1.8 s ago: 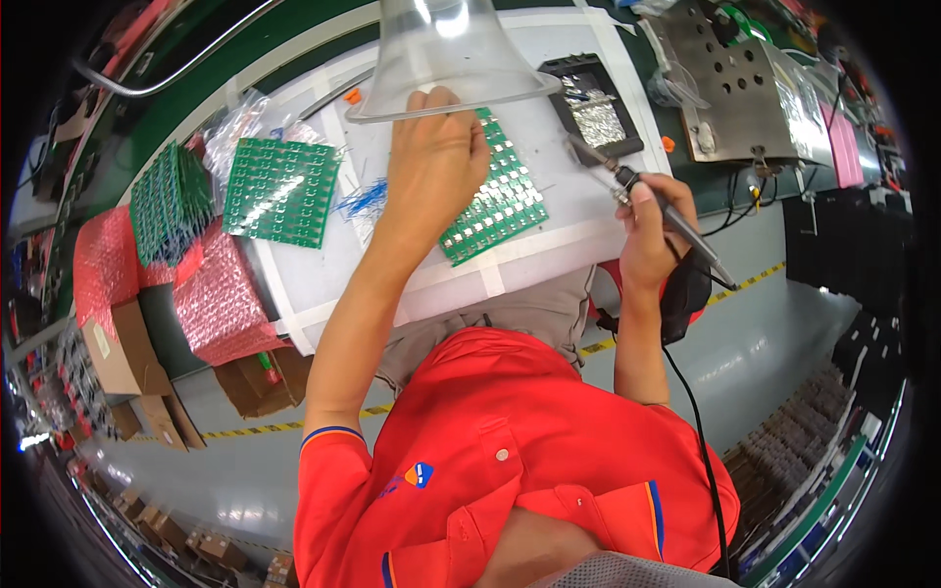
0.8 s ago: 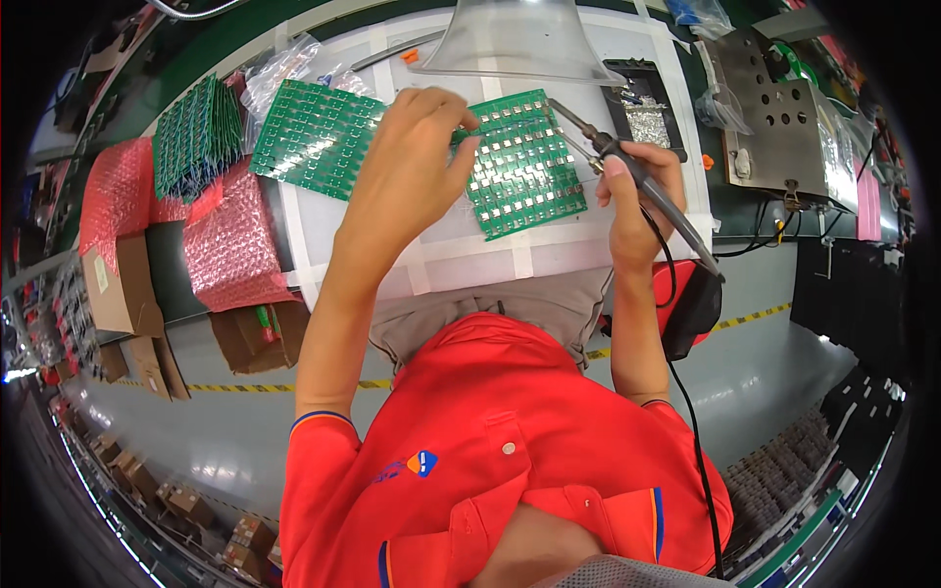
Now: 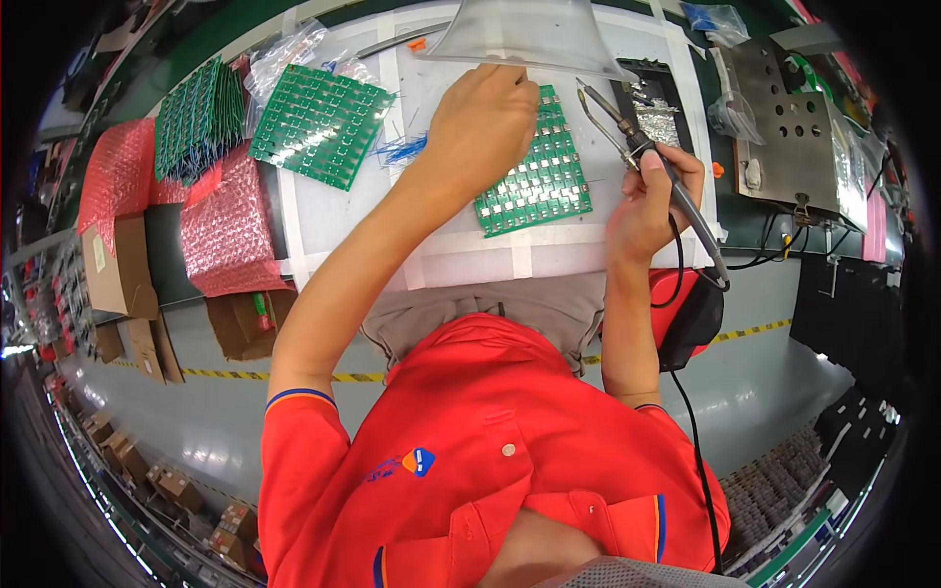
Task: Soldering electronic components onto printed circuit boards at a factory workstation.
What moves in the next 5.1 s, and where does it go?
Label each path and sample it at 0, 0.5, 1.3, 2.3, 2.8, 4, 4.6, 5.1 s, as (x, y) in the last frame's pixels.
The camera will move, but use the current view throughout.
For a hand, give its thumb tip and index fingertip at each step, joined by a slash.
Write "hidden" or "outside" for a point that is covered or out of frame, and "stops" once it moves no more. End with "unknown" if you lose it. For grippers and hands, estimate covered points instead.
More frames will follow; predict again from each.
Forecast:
left hand: (526, 113)/(520, 107) (512, 115)/(503, 107) (411, 136)/(419, 98) (392, 143)/(391, 128) (399, 137)/(396, 128) (392, 133)/(404, 118) (434, 154)/(435, 141) (387, 135)/(383, 126)
right hand: (647, 154)/(659, 148) (632, 154)/(643, 152) (628, 152)/(642, 152) (669, 162)/(676, 155) stops

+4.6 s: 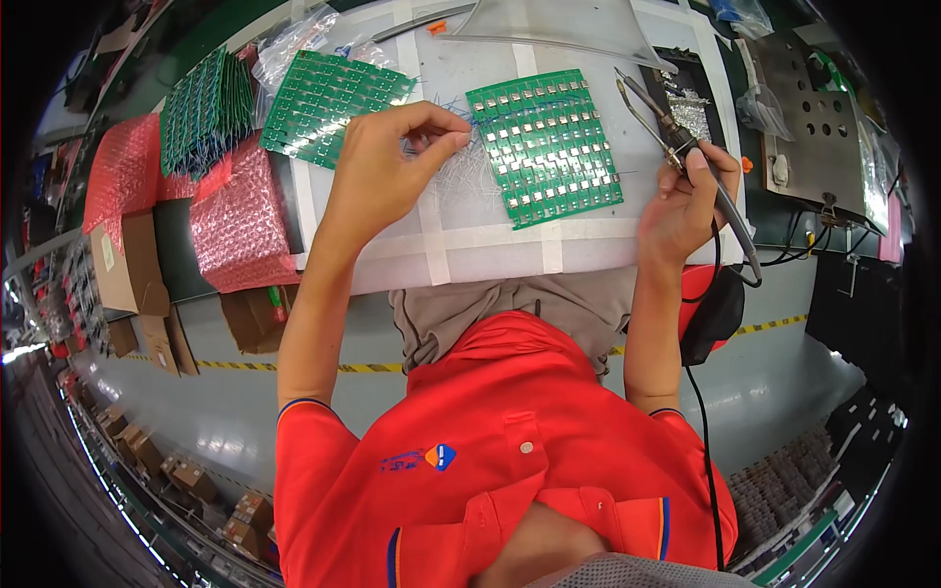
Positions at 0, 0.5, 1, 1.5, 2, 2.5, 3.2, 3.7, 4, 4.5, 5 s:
grey soldering iron with solder feed tube: (701, 163) (700, 164) (697, 162) (698, 161) (698, 164) (698, 164) (698, 169) (750, 227) (745, 216) (738, 234) (588, 153)
short blue wire: hidden hidden hidden hidden hidden hidden hidden hidden hidden (448, 126) (538, 162)
left hand: (458, 142)/(458, 128) (407, 122)/(403, 112) (416, 137)/(399, 133) (420, 120)/(414, 112) (416, 121)/(412, 110) (416, 114)/(434, 89) (414, 121)/(423, 108) (405, 128)/(408, 121) (403, 128)/(404, 119) (422, 132)/(428, 123) (520, 165)/(526, 154)
right hand: (695, 151)/(703, 144) (695, 155)/(703, 147) (697, 158)/(702, 150) (697, 155)/(702, 148) (692, 153)/(700, 146) (692, 150)/(700, 145) (687, 152)/(698, 147) (771, 241)/(756, 204) (767, 230)/(747, 194) (751, 248)/(751, 215) (544, 172)/(565, 118)

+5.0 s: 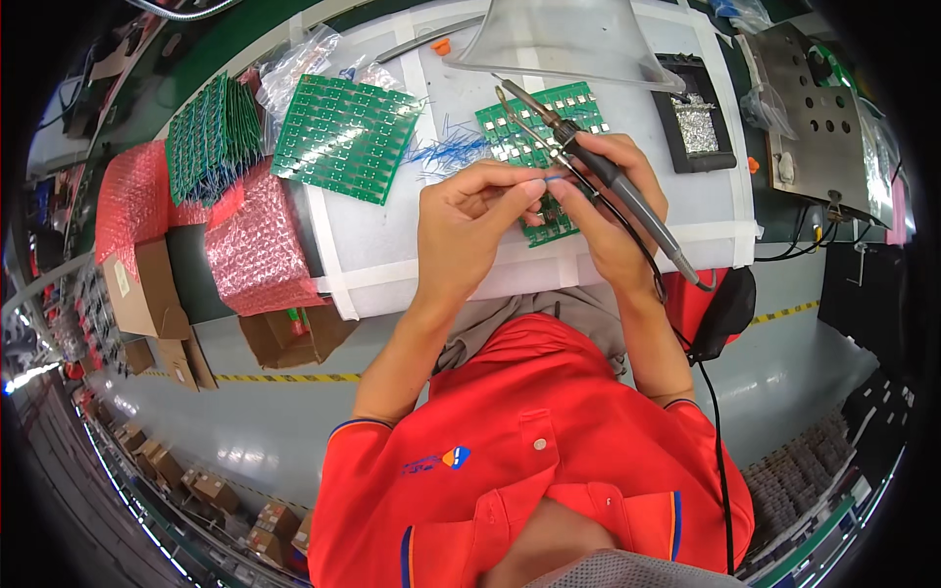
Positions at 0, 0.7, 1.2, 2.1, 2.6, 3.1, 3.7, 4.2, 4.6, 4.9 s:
grey soldering iron with solder feed tube: (598, 168) (598, 169) (599, 167) (610, 164) (644, 178) (671, 181) (700, 209) (629, 192) (630, 188) (662, 183)
short blue wire: (550, 179) (542, 178) (538, 184) (555, 177) (492, 138) (515, 135) (494, 135) (497, 144) (496, 139) (489, 127)
left hand: (534, 184)/(539, 172) (528, 183)/(525, 181) (524, 191)/(517, 192) (537, 183)/(537, 178) (475, 142)/(470, 136) (502, 141)/(493, 133) (476, 141)/(471, 137) (477, 143)/(474, 140) (478, 143)/(471, 140) (475, 127)/(468, 124)
right hand: (556, 188)/(574, 135) (555, 184)/(571, 139) (552, 188)/(565, 139) (554, 184)/(580, 131) (603, 182)/(626, 146) (656, 186)/(663, 157) (692, 205)/(699, 181) (601, 175)/(623, 170) (608, 175)/(627, 168) (643, 168)/(662, 160)

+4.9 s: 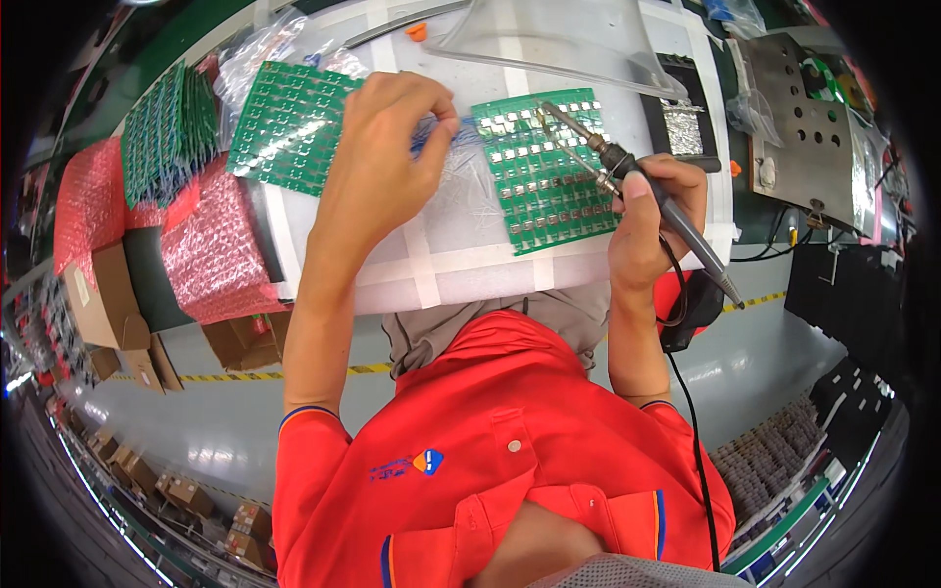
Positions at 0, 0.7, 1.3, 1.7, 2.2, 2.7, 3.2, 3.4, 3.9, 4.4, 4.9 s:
grey soldering iron with solder feed tube: (647, 187) (656, 201) (656, 192) (627, 228) (614, 226) (614, 224) (628, 223) (633, 225) (626, 222) (635, 217) (650, 211)
short blue wire: (465, 121) (485, 146) (483, 160) (484, 168) (481, 175) (480, 175) (479, 175) (479, 175) hidden hidden hidden
left hand: (450, 120)/(441, 116) (465, 151)/(461, 146) (463, 161)/(457, 156) (461, 169)/(452, 164) (456, 177)/(448, 176) (453, 178)/(447, 176) (451, 172)/(443, 170) (455, 171)/(444, 166) (473, 171)/(466, 169) (470, 174)/(462, 172) (437, 162)/(425, 167)
right hand: (628, 171)/(649, 163) (635, 185)/(664, 183) (635, 177)/(661, 178) (601, 214)/(623, 207) (581, 210)/(608, 206) (582, 209)/(609, 202) (603, 207)/(629, 203) (610, 207)/(635, 204) (596, 205)/(621, 201) (612, 202)/(638, 199) (632, 192)/(655, 192)

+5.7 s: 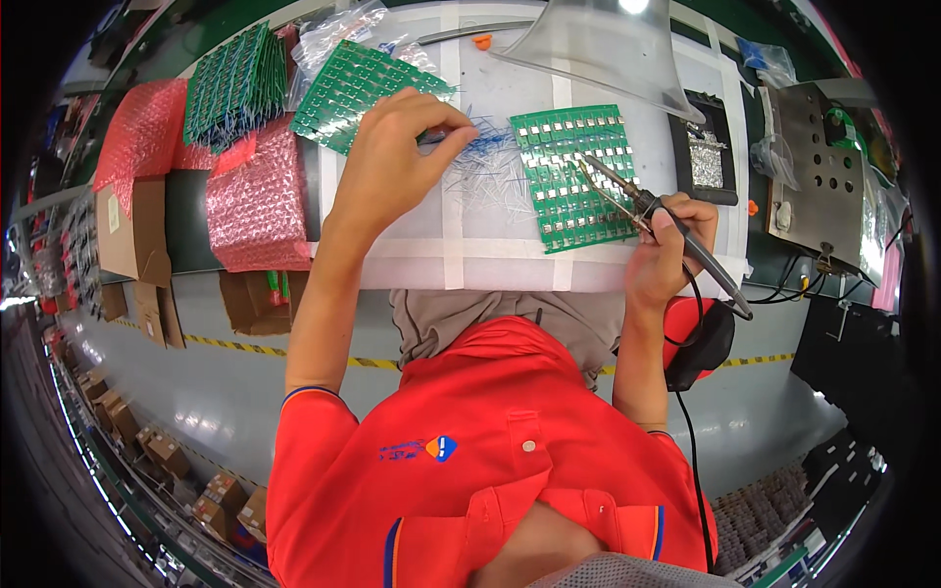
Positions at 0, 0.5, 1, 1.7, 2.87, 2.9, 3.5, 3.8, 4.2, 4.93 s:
grey soldering iron with solder feed tube: (670, 223) (670, 220) (650, 218) (627, 208) (649, 233) (649, 233) (660, 236) (698, 267) (756, 249) (732, 182)
short white wire: hidden hidden (558, 194) (580, 212) (536, 178) (536, 178) hidden hidden hidden hidden
left hand: (469, 134)/(461, 130) (466, 148)/(465, 136) (543, 201)/(540, 195) (564, 218)/(561, 210) (522, 179)/(516, 177) (522, 179)/(516, 177) (520, 180)/(514, 177) (517, 183)/(514, 179) (517, 184)/(513, 178) (506, 169)/(505, 171)
right hand: (655, 211)/(677, 210) (653, 210)/(675, 208) (617, 215)/(636, 191) (589, 210)/(608, 174) (617, 215)/(642, 215) (616, 215)/(642, 215) (628, 217)/(650, 217) (675, 249)/(687, 238) (765, 253)/(759, 223) (719, 179)/(706, 198)

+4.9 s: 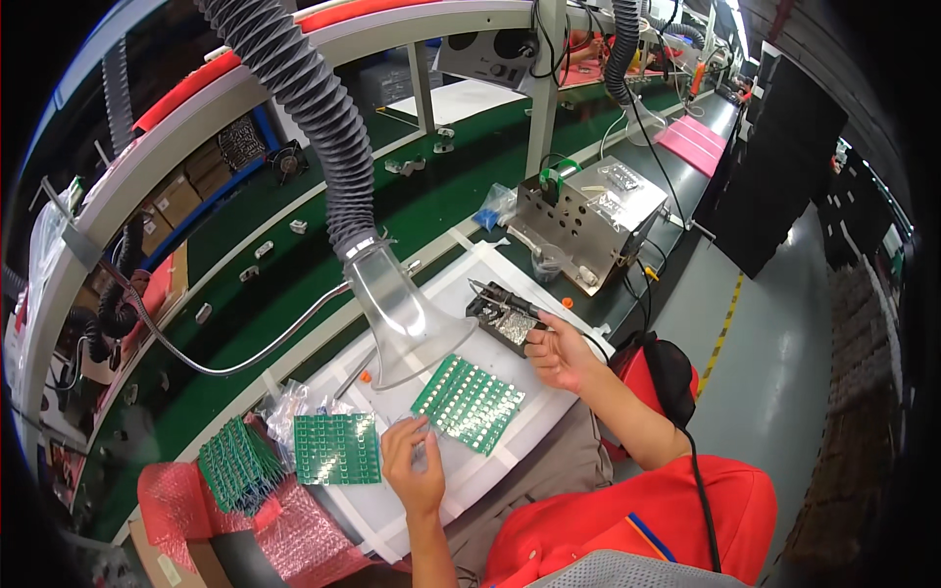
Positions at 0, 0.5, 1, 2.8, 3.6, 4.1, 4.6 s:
right hand: (536, 315)/(537, 336) (609, 494)/(621, 496) (672, 326)/(674, 324) unknown

